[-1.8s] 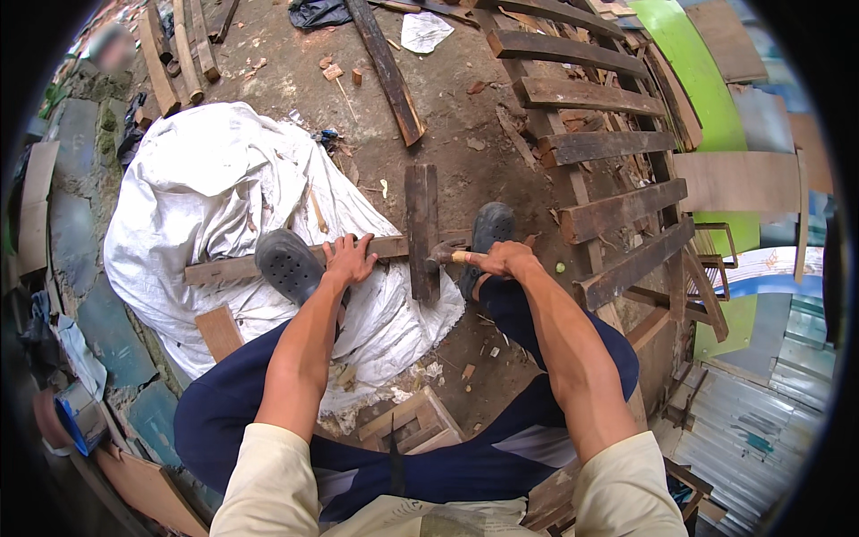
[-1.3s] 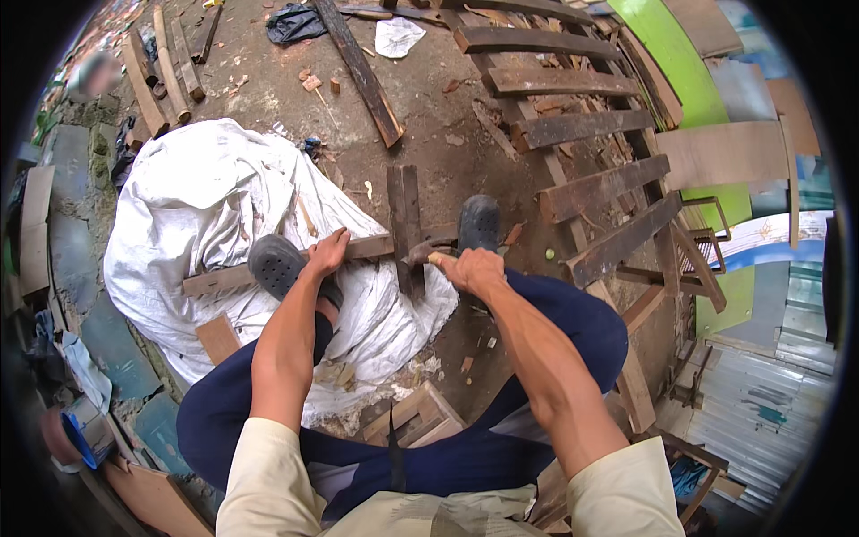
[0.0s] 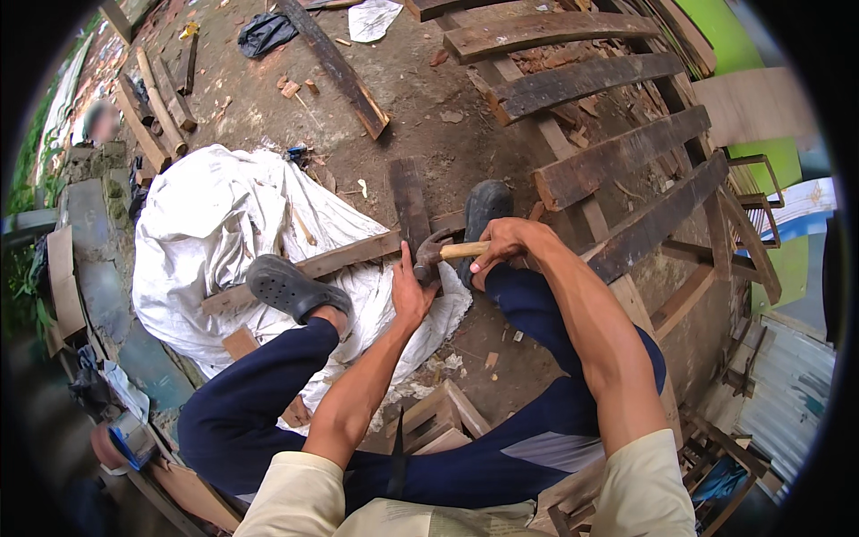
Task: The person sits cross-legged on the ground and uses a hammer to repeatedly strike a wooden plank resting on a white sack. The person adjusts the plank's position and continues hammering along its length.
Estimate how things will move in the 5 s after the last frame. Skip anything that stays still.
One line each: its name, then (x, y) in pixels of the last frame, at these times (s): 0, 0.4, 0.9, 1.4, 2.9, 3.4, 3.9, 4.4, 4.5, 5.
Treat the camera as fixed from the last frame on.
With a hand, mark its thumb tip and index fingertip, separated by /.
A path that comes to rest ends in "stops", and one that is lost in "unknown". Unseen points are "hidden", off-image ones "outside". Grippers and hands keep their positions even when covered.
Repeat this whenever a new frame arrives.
claw hammer with wooden handle: (458, 251) (440, 257) (442, 259) (429, 266) (445, 255) (437, 271) (446, 267) (451, 269) (449, 270) (377, 297)
short dark wooden board: (412, 219) (411, 222) (411, 225) (406, 223) (410, 229) (410, 229) (409, 227) (406, 227) (405, 227) (386, 232)
left hand: (438, 285)/(400, 241) (429, 283)/(408, 252) (416, 270)/(402, 239) (423, 270)/(401, 230) (410, 209)/(383, 195) (412, 214)/(387, 193) (433, 265)/(407, 226) (435, 265)/(425, 249) (432, 268)/(426, 248) (394, 278)/(389, 266)
right hand: (474, 271)/(489, 259) (438, 269)/(482, 280) (449, 269)/(451, 269) (435, 275)/(449, 271) (452, 261)/(466, 258) (441, 279)/(470, 276) (457, 270)/(464, 282) (500, 227)/(491, 230) (474, 228)/(470, 227) (382, 272)/(401, 252)

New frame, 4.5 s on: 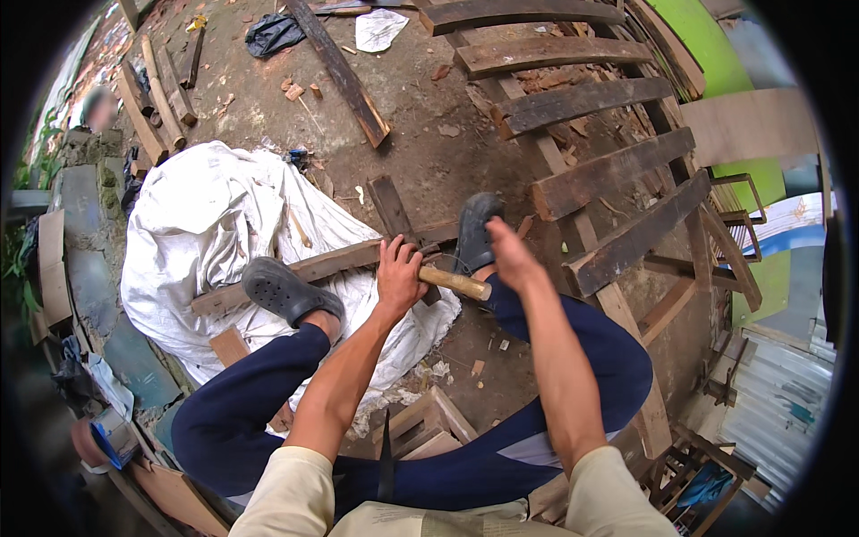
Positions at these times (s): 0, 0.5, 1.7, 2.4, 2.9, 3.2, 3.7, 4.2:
claw hammer with wooden handle: (442, 278) (371, 302) (346, 307) (426, 300) (435, 317) (472, 319) (440, 323) (449, 323)
short dark wooden board: (403, 234) (383, 237) (389, 248) (388, 251) (388, 251) (398, 242) (391, 247) (383, 252)
left hand: (425, 275)/(421, 256) (387, 284)/(383, 272) (378, 331)/(381, 351) (409, 327)/(388, 318) (425, 338)/(425, 311) (417, 259)/(411, 229) (440, 272)/(438, 257) (410, 264)/(373, 264)
right hand: (469, 238)/(463, 237) (379, 276)/(396, 258) (425, 317)/(432, 320) (454, 267)/(467, 254) (453, 341)/(451, 325) (480, 348)/(480, 336) (461, 351)/(456, 341) (475, 343)/(474, 335)

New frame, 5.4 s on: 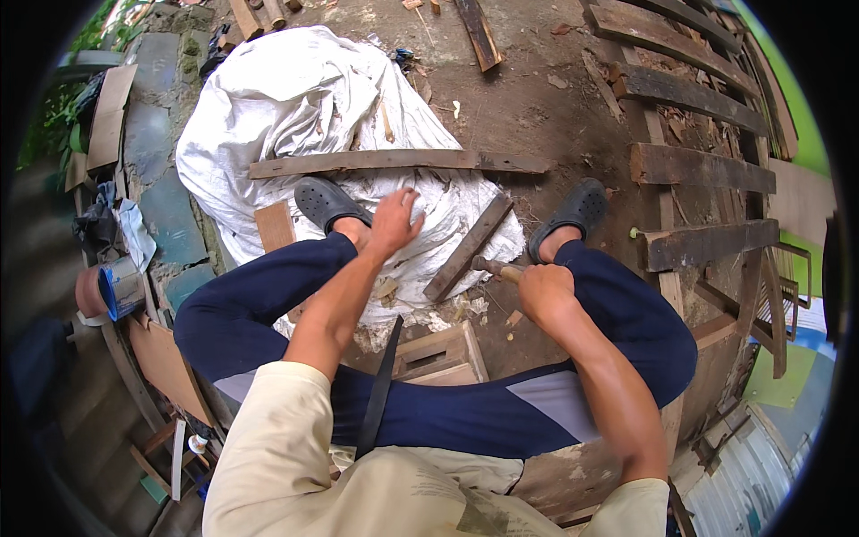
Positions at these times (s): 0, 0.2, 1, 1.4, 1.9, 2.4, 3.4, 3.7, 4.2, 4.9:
claw hammer with wooden handle: (507, 273) (514, 273) (517, 270) (509, 261) (505, 262) (508, 260) (482, 255) (475, 203) (463, 201) (472, 196)
long wooden plank: (399, 158) (404, 157) (393, 177) (399, 162) (453, 161) (457, 174) (442, 176) stops
left hand: (422, 217)/(414, 193) (376, 174)/(371, 139) (357, 196)/(350, 155) (371, 168)/(368, 140) (421, 165)/(427, 150) (425, 181)/(425, 159) (418, 184)/(401, 156) (418, 184)/(403, 159) stops
right hand: (531, 291)/(534, 288) (535, 290)/(538, 287) (536, 288)/(539, 284) (531, 279)/(534, 276) (523, 283)/(527, 278) (522, 283)/(528, 274) (486, 267)/(497, 271) (484, 211)/(482, 205) (482, 198)/(473, 198) (474, 217)/(487, 220)

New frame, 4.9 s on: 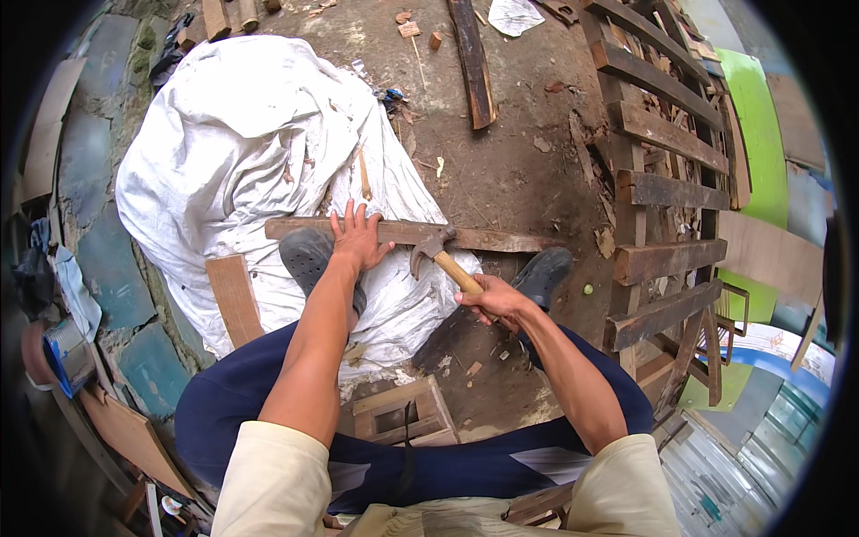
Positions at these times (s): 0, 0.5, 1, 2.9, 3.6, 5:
claw hammer with wooden handle: (452, 268) (457, 264) (432, 259) (563, 326) (573, 306) (526, 252)
long wooden plank: (409, 234) (411, 234) hidden (443, 246) (442, 241) (421, 239)
right hand: (456, 294)/(464, 292) (455, 282)/(479, 279) (437, 278)/(463, 276) (565, 349)/(568, 354) (575, 329)/(573, 342) (493, 260)/(489, 275)

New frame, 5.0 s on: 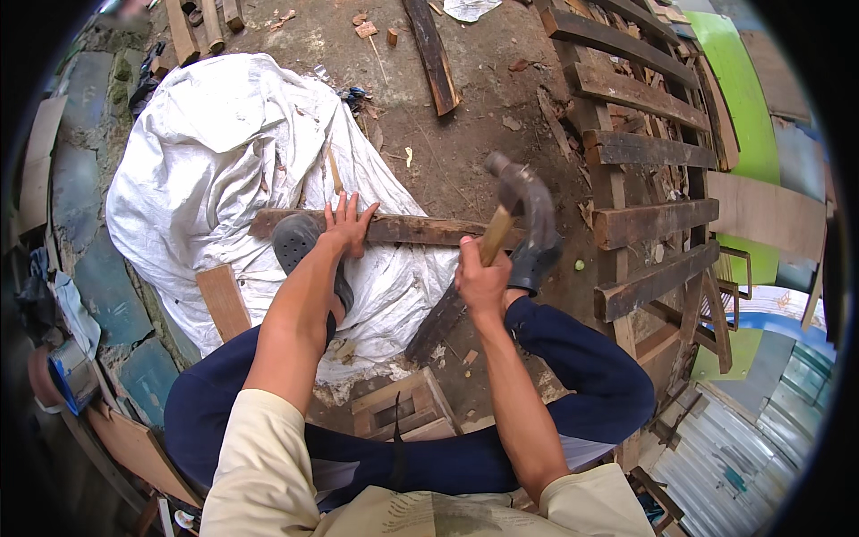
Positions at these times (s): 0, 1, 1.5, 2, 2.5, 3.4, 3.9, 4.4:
claw hammer with wooden handle: (498, 227) (426, 291) (445, 293) (438, 308) (425, 306) (485, 333) (512, 308) (498, 310)
long wooden plank: (393, 228) (396, 228) (402, 229) (401, 229) (399, 229) (409, 207) (420, 208) (420, 208)
short dark wooden board: (440, 320) (440, 320) (440, 320) (440, 320) (440, 320) (440, 320) (450, 308) (420, 308)
right hand: (465, 239)/(464, 255) (416, 307)/(420, 306) (433, 312)/(435, 316) (428, 325)/(427, 332) (418, 325)/(420, 330) (485, 364)/(503, 363) (504, 335)/(518, 339) (494, 340)/(509, 342)

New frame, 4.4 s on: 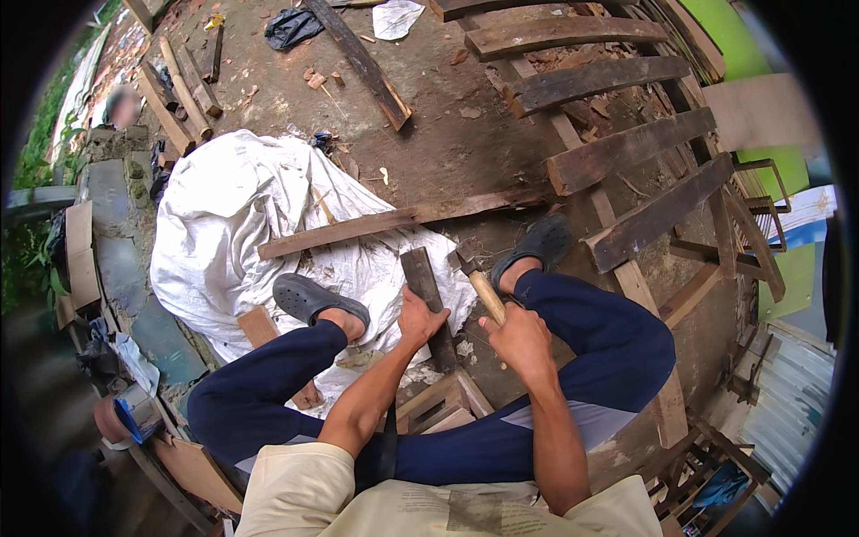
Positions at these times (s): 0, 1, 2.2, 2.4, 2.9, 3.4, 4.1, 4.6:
claw hammer with wooden handle: (485, 291) (487, 295) (453, 257) (448, 254) (450, 271) (444, 275) (457, 250) (440, 277)
long wooden plank: (403, 216) (396, 219) (377, 263) stops
short dark wooden board: (429, 309) (406, 288) stops
left hand: (447, 311)/(401, 286) (345, 243)/(336, 223) (365, 287)/(351, 264) stops
right hand: (486, 321)/(506, 321) (488, 323)/(509, 322) (432, 268)/(443, 276) (439, 278)/(449, 287) (441, 291)/(451, 302) (440, 294)/(449, 297) (445, 271)/(452, 283) (435, 300)/(443, 303)

